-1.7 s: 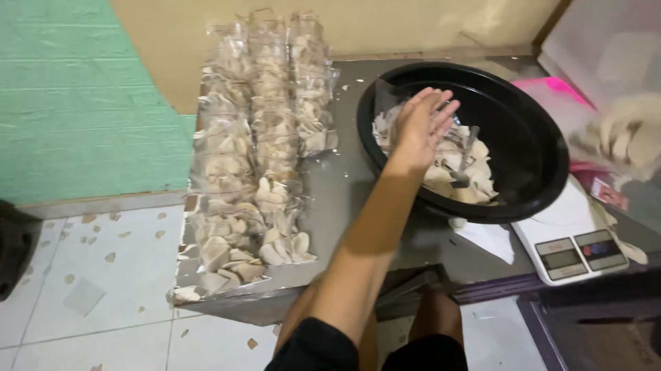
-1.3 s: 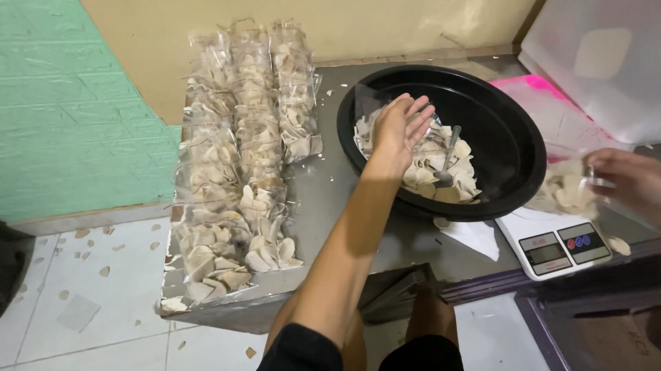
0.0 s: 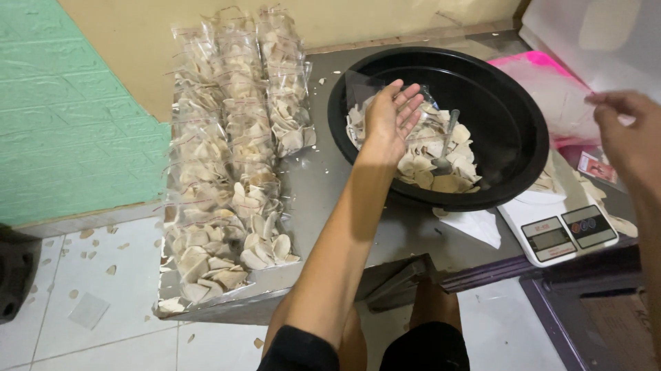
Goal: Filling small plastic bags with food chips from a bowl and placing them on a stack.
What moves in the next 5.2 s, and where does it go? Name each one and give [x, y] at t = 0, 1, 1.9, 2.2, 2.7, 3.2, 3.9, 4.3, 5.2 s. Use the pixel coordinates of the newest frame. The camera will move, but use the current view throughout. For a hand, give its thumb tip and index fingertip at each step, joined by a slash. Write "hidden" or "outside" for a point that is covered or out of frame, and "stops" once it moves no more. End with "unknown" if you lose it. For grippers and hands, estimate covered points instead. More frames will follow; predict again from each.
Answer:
metal spoon: [446, 147] [436, 153] [436, 152] [457, 142] [493, 123] [533, 103] [551, 128] [555, 130] [447, 165]
right hand: [601, 106]/[589, 98] [461, 145]/[457, 145] [418, 162]/[442, 166] [416, 175]/[455, 166] [417, 166]/[455, 173] [528, 94]/[562, 120] [540, 122]/[579, 140] [574, 123]/[570, 124] [526, 116]/[513, 118]

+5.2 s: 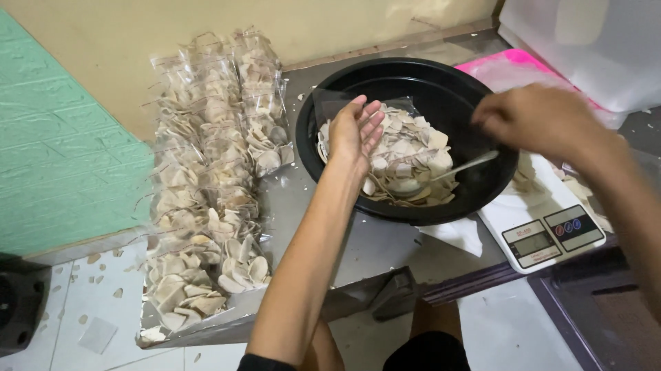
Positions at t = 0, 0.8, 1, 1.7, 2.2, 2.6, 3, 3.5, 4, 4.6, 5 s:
clear plastic bag of chips: [524, 173] [524, 170] [531, 147] [448, 108] [322, 164] [330, 177] [381, 189] [342, 210] [286, 172] [288, 163] [283, 169]
left hand: [359, 106]/[366, 98] [360, 103]/[366, 98] [361, 105]/[368, 97] [463, 146]/[447, 93] [336, 217]/[337, 151] [333, 219]/[335, 161] [353, 270]/[353, 189] [340, 269]/[363, 286] outside/[420, 301] [394, 323]/[398, 312] [399, 324]/[405, 306]
right hand: [488, 119]/[478, 121] [520, 132]/[527, 151] [549, 129]/[553, 143] unknown

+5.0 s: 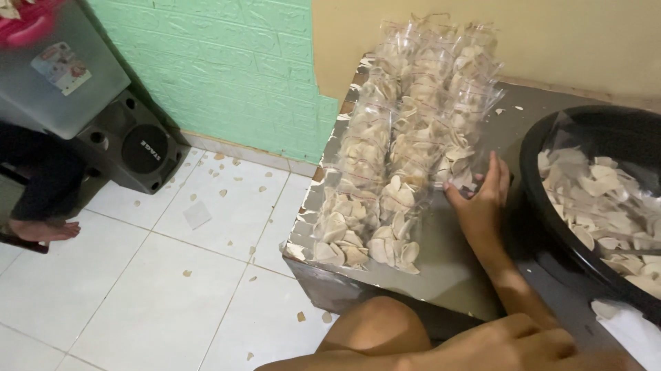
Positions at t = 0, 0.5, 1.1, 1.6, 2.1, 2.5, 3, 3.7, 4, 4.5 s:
clear plastic bag for chips: hidden hidden hidden hidden [628, 130] outside [651, 155] [658, 153] [651, 143] [660, 124]
left hand: outside/[583, 370] outside outside [619, 144]/[630, 135] [632, 150]/[615, 153] [660, 134]/[613, 123] [651, 135]/[621, 152] [638, 134]/[620, 145] [650, 126]/[597, 154] [634, 136]/[631, 134]
right hand: [446, 185]/[490, 153] [454, 208]/[480, 174] [650, 192]/[638, 162] [588, 197]/[590, 194] [656, 156]/[649, 159] outside outside outside/[652, 151] outside/[652, 151] outside

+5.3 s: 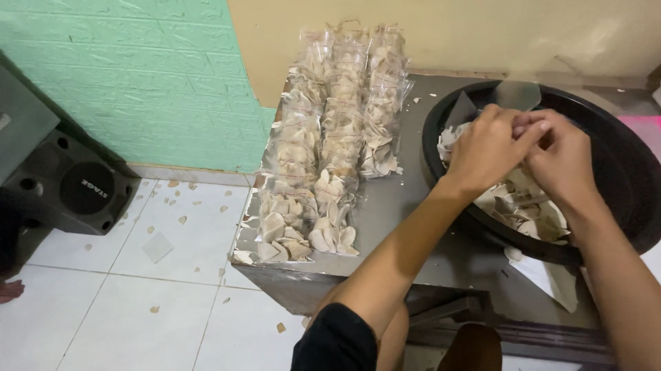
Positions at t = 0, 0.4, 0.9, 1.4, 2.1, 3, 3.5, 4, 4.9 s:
metal spoon: [527, 203] [527, 203] [527, 203] [527, 203] [527, 203] [510, 204] [535, 185] [572, 161] [632, 122]
clear plastic bag for chips: [516, 98] [497, 101] [526, 116] [540, 76] [574, 82] [517, 96] [518, 95] [520, 95] [526, 92]
left hand: [543, 125]/[525, 120] [498, 119]/[500, 119] [533, 157]/[533, 163] [515, 74]/[515, 64] [561, 67]/[550, 58] [510, 61]/[494, 55] [509, 62]/[496, 56] [509, 62]/[498, 56] [500, 64]/[506, 63]
right hand: [529, 133]/[517, 124] [513, 126]/[501, 124] [588, 99]/[541, 105] [535, 114]/[532, 93] outside/[570, 78] [531, 212]/[515, 195] [561, 197]/[557, 197] [478, 203]/[504, 212] outside

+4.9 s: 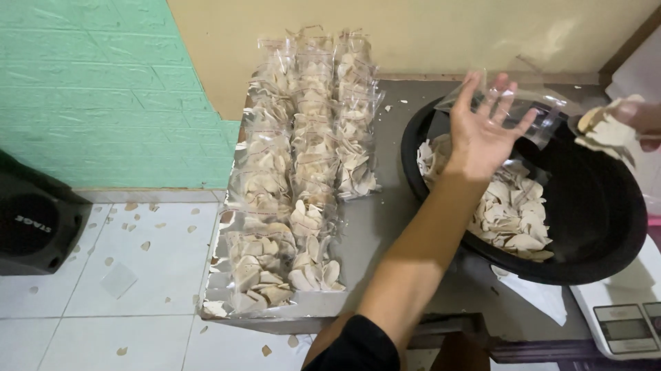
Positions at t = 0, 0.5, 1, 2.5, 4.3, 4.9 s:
metal spoon: [599, 124] [552, 113] [562, 100] hidden [600, 131] [595, 121]
clear plastic bag for chips: [504, 103] [520, 119] [505, 113] [486, 109] [508, 113] [533, 122]
left hand: [476, 75]/[480, 73] [485, 90]/[509, 92] [475, 92]/[510, 87] [455, 89]/[459, 81] [487, 87]/[495, 80] [486, 107]/[526, 101]
right hand: [630, 129]/[634, 165] [538, 110]/[579, 129] [602, 93]/[589, 95] [487, 229]/[503, 240] [590, 136]/[613, 156] [638, 126]/[625, 109]

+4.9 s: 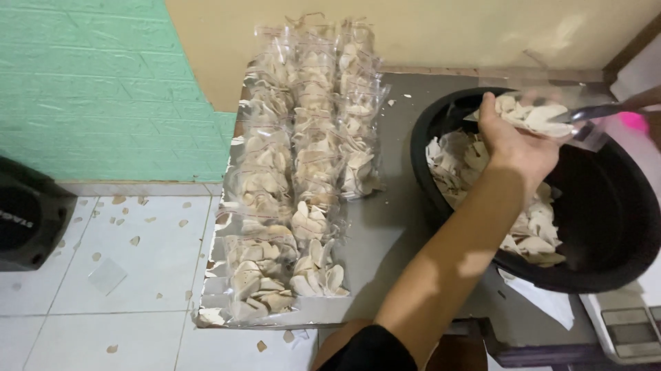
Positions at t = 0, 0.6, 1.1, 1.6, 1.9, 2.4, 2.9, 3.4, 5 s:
metal spoon: [591, 112] [626, 96] [509, 203] [518, 203] [523, 204] [533, 205] [536, 201] hidden hidden
clear plastic bag for chips: [532, 113] [514, 104] [498, 102] [503, 104] [503, 103] [498, 99] [495, 100] [495, 101] [555, 130]
left hand: [485, 98]/[525, 91] [472, 86]/[503, 79] [457, 85]/[482, 73] [460, 85]/[489, 74] [461, 84]/[494, 72] [456, 84]/[486, 73] [454, 84]/[478, 74] [454, 86]/[480, 75] [532, 106]/[559, 107]
right hand: [631, 118]/[619, 101] outside/[642, 109] [544, 208]/[542, 209] [474, 225]/[481, 227] [469, 233]/[489, 234] [508, 213]/[544, 230] [525, 207]/[551, 228] [501, 221]/[527, 210] unknown

